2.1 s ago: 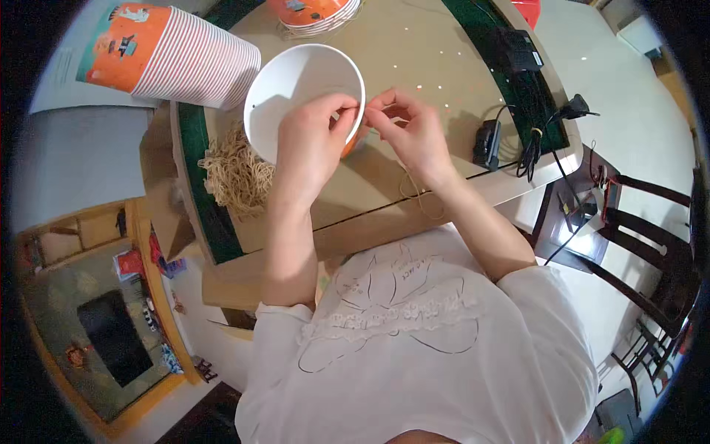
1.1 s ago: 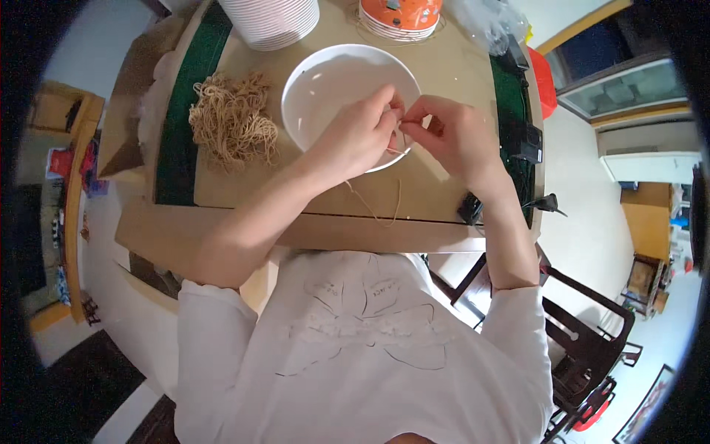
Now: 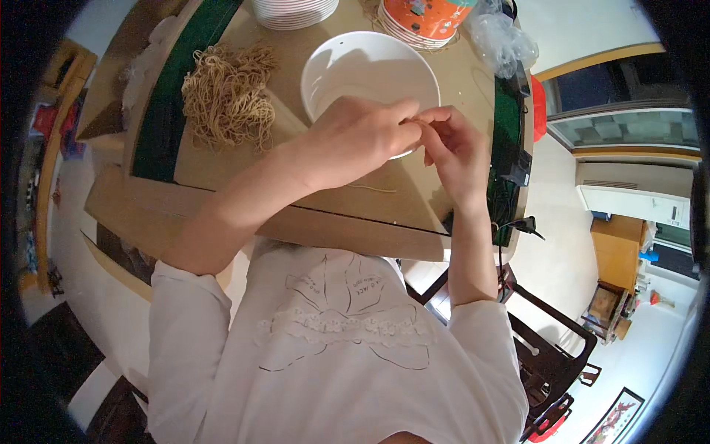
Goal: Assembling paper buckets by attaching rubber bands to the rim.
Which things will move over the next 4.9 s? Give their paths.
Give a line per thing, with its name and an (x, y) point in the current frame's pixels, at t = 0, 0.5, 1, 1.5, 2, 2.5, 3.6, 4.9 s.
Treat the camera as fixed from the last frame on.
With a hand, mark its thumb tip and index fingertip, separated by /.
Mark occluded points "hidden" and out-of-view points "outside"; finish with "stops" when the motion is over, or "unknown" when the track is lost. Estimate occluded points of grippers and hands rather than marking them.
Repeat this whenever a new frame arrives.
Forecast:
orange paper bucket with white interior: (369, 91) (349, 97) (352, 98) (353, 97) (365, 100) (355, 123) (352, 103) (403, 167)
tan string: (364, 186) (342, 159) (352, 186) (353, 190) (356, 188) (415, 122) (450, 141) (342, 71)
left hand: (402, 145)/(408, 138) (409, 117)/(408, 128) (398, 123)/(399, 122) (401, 118)/(403, 114) (406, 115)/(406, 114) (410, 112)/(409, 106) (434, 141)/(427, 135) (303, 63)/(292, 77)
right hand: (416, 125)/(414, 122) (414, 135)/(416, 125) (410, 133)/(412, 126) (407, 132)/(413, 127) (410, 126)/(413, 123) (410, 128)/(411, 121) (437, 149)/(441, 144) (445, 120)/(443, 108)

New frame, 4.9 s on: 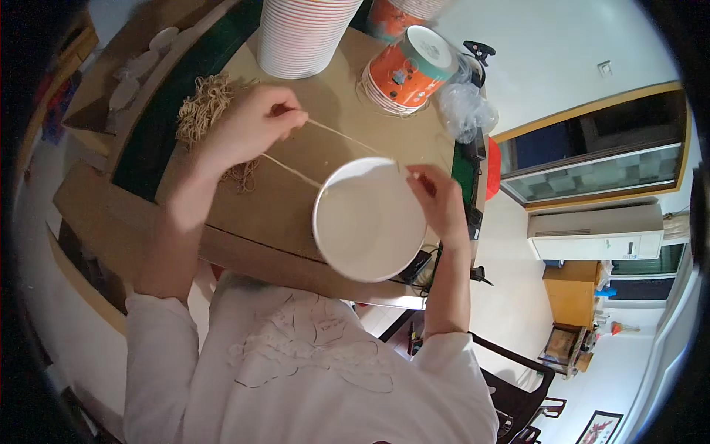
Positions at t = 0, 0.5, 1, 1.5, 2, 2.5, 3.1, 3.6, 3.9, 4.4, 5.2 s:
orange paper bucket with white interior: (369, 220) (362, 173) (356, 178) (354, 177) (344, 170) (336, 173) (337, 167) (334, 154) (341, 158) stops
tan string: (331, 131) (333, 190) (321, 220) (329, 231) (309, 248) (294, 250) (282, 190) (362, 219) (368, 217) (382, 217) (383, 195)
left hand: (302, 119)/(290, 130) (319, 219)/(328, 219) (311, 242)/(321, 241) (322, 262)/(326, 262) (295, 247)/(292, 249) (279, 247)/(275, 251) (355, 227)/(360, 214) (351, 209)/(365, 193) (359, 212)/(372, 197) (368, 217)/(383, 209) (364, 192)/(378, 173)
right hand: (409, 181)/(408, 170) (337, 246)/(337, 213) (323, 278)/(321, 248) (332, 243)/(322, 242) (402, 249)/(389, 246) (412, 235)/(403, 233) (386, 232)/(380, 231) (376, 210)/(369, 214) (379, 215)/(374, 217) (377, 220)/(372, 222) (385, 199)/(390, 197)

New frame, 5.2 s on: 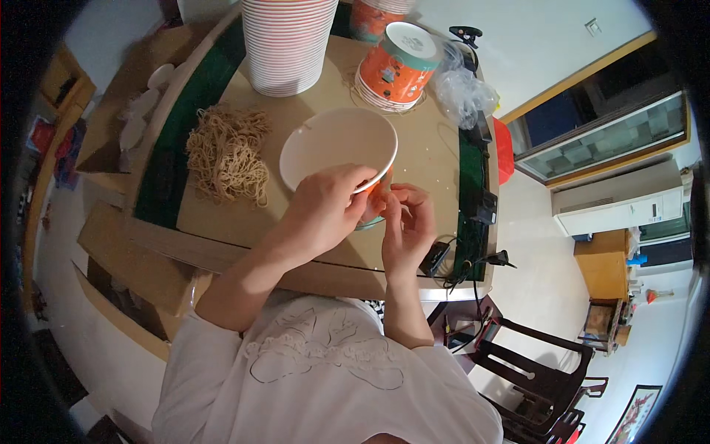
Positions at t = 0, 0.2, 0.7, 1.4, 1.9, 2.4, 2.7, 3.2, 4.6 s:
orange paper bucket with white interior: (338, 159) (340, 160) (347, 157) (350, 156) (348, 157) (350, 157) (353, 157) (350, 162) (367, 174)
tan string: (386, 193) (382, 193) (395, 197) (399, 202) (391, 196) (384, 199) (386, 202) (375, 230) (356, 207)
left hand: (365, 192)/(375, 172) (367, 198)/(378, 181) (378, 200)/(397, 184) (389, 198)/(385, 194) (371, 196)/(381, 180) (371, 201)/(383, 188) (378, 204)/(383, 195) (382, 198)/(381, 195) (316, 200)/(316, 200)
right hand: (388, 196)/(393, 194) (385, 197)/(391, 195) (401, 200)/(395, 200) (394, 206)/(398, 201) (392, 202)/(395, 201) (387, 202)/(393, 201) (388, 203)/(395, 201) (390, 214)/(393, 210) (400, 206)/(401, 206)

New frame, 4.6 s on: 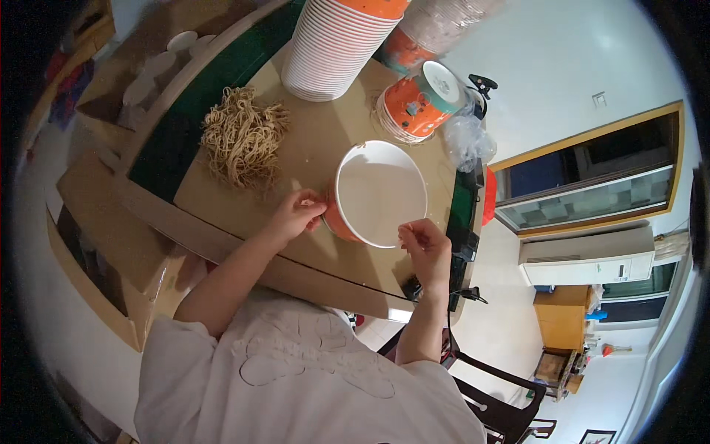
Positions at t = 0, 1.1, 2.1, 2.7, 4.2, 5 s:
orange paper bucket with white interior: (377, 194) (375, 200) (379, 197) (382, 197) (380, 188) (381, 173)
tan string: (361, 222) (336, 196) (339, 188) (341, 183) (337, 174) (338, 166)
left hand: (322, 207)/(321, 207) (367, 132)/(362, 114) (402, 244)/(395, 238) (399, 247)/(404, 243) (407, 240)/(410, 232) (404, 226)/(403, 220)
right hand: (403, 230)/(403, 230) (402, 239)/(400, 236) (412, 239)/(410, 237) (424, 232)/(415, 234) (426, 217)/(421, 214) (424, 211)/(419, 211)

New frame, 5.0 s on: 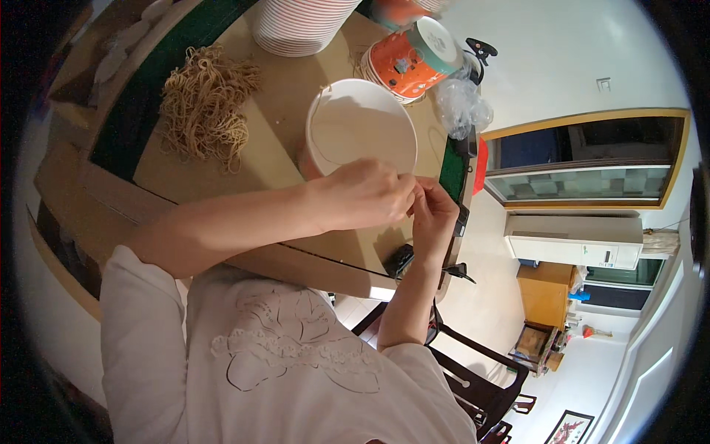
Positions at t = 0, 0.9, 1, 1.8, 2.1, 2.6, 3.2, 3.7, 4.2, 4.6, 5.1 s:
orange paper bucket with white interior: (361, 137) (362, 151) (362, 150) (363, 152) (365, 152) (367, 156) (368, 151) (371, 155) (366, 152) stops
tan string: (311, 129) (318, 134) (318, 133) (320, 135) (319, 135) (322, 139) (322, 137) (325, 138) (319, 134) stops
left hand: (387, 199)/(386, 192) (393, 196)/(384, 198) (393, 195)/(385, 199) (393, 199)/(383, 203) (389, 193)/(389, 189) (391, 201)/(387, 197) (396, 213)/(391, 212) (394, 200)/(388, 196) (400, 196)/(394, 196) (395, 198)/(392, 195) (392, 201)/(385, 200)
right hand: (410, 182)/(405, 182) (403, 198)/(396, 191) (401, 200)/(397, 190) (393, 208)/(398, 203) (394, 207)/(399, 203) (400, 210)/(402, 206) (403, 204)/(406, 199) (402, 202)/(405, 202) (400, 205)/(405, 199) (400, 202)/(400, 204) (397, 204)/(402, 204)

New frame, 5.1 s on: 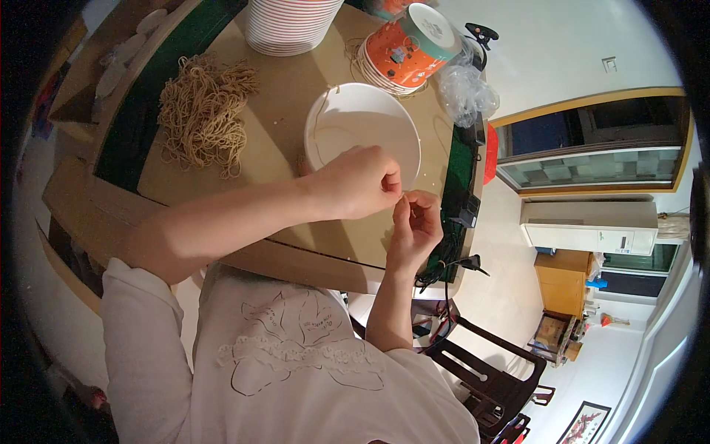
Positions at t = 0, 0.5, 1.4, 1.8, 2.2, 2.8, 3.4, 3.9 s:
tan string: (315, 132) (312, 132) (318, 127) (323, 126) (324, 126) (323, 125) (332, 129) (373, 194)
left hand: (393, 196)/(387, 195) (393, 190)/(393, 186) (390, 181)/(385, 184) (388, 183)/(382, 184) unknown
right hand: (401, 198)/(405, 198) (401, 196)/(405, 197) (395, 196)/(404, 193) (392, 193)/(399, 190) (394, 194)/(400, 193) (392, 195)/(395, 195) (377, 200)/(384, 196) (380, 207)/(389, 203)

